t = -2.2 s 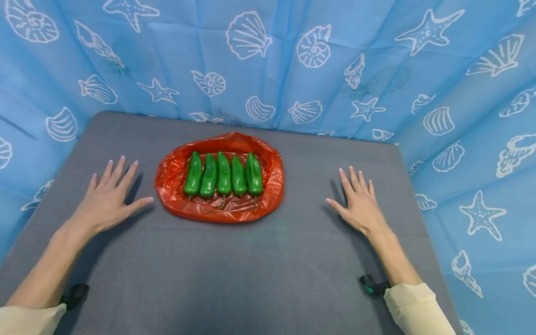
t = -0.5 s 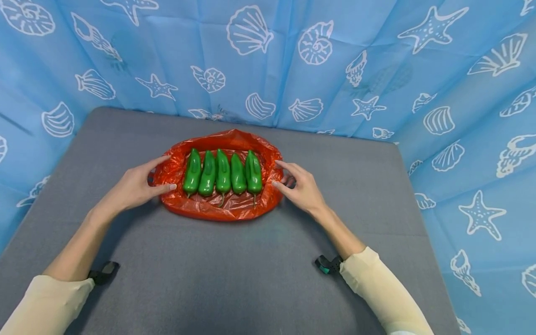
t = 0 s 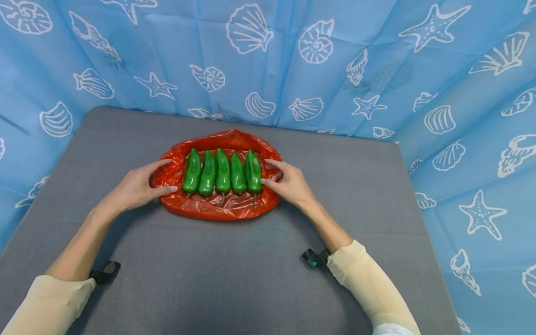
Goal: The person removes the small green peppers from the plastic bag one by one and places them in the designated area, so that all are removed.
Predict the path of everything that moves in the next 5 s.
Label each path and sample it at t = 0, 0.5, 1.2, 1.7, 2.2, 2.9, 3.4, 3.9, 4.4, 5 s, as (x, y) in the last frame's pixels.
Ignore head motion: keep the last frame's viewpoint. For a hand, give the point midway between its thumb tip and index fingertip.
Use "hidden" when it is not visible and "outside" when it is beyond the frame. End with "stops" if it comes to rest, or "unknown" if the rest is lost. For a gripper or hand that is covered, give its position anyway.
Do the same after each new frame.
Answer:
small green pepper: (253, 173) (253, 173) (252, 171) (251, 167) (251, 158) (268, 146) (291, 138) (303, 146) (310, 152) (311, 156)
right hand: (268, 171) (260, 171) (257, 169) (259, 167) (261, 161) (276, 146) (300, 137) (312, 145) (318, 151) (320, 155)

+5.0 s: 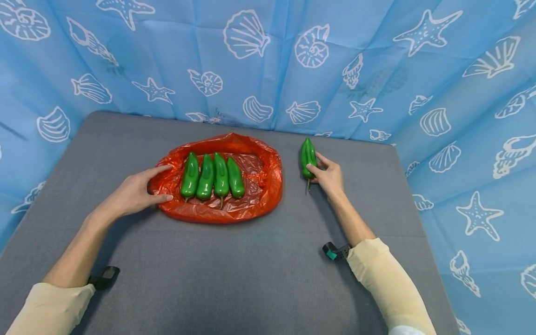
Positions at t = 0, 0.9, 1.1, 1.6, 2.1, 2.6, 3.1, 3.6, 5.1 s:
right hand: (317, 158) (315, 158) (317, 156) (311, 154) (295, 157) (279, 163) (262, 170) (246, 178) (236, 180)

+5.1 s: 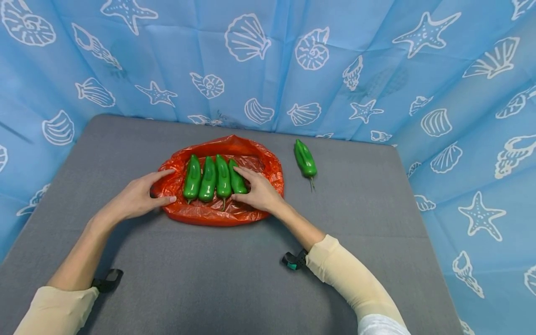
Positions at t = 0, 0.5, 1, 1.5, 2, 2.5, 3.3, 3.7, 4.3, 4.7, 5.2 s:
small green pepper: (238, 179) (240, 175) (251, 168) (265, 162) (283, 156) (300, 154) (321, 154) (323, 155) (321, 155) stops
right hand: (238, 181) (241, 176) (253, 171) (268, 166) (288, 159) (306, 157) (327, 158) stops

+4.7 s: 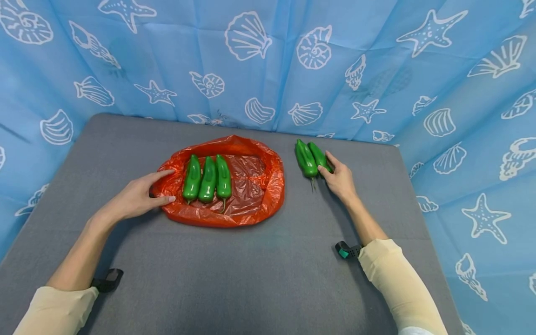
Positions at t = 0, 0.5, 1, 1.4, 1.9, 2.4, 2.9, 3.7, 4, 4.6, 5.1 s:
right hand: (328, 158) (328, 156) (325, 154) (313, 156) (297, 159) (276, 163) (260, 168) (239, 177) (233, 179) (228, 181) (224, 182)

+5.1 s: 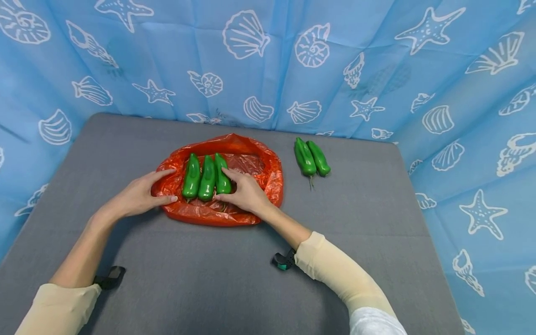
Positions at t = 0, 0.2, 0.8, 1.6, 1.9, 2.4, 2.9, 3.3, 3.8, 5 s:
small green pepper: (223, 175) (223, 175) (226, 173) (235, 160) (241, 159) (254, 158) (269, 154) (285, 153) (305, 149) (331, 151)
right hand: (223, 181) (224, 181) (229, 178) (239, 167) (245, 166) (259, 164) (274, 161) (290, 160) (309, 156) (337, 157)

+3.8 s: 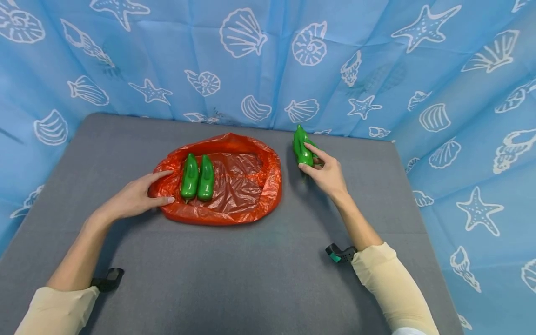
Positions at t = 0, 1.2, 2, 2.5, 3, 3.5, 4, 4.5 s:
small green pepper: (302, 148) (329, 150) (331, 155) stops
right hand: (307, 154) (335, 156) (337, 159) (336, 163) (336, 161) (334, 158) (322, 158) (304, 161)

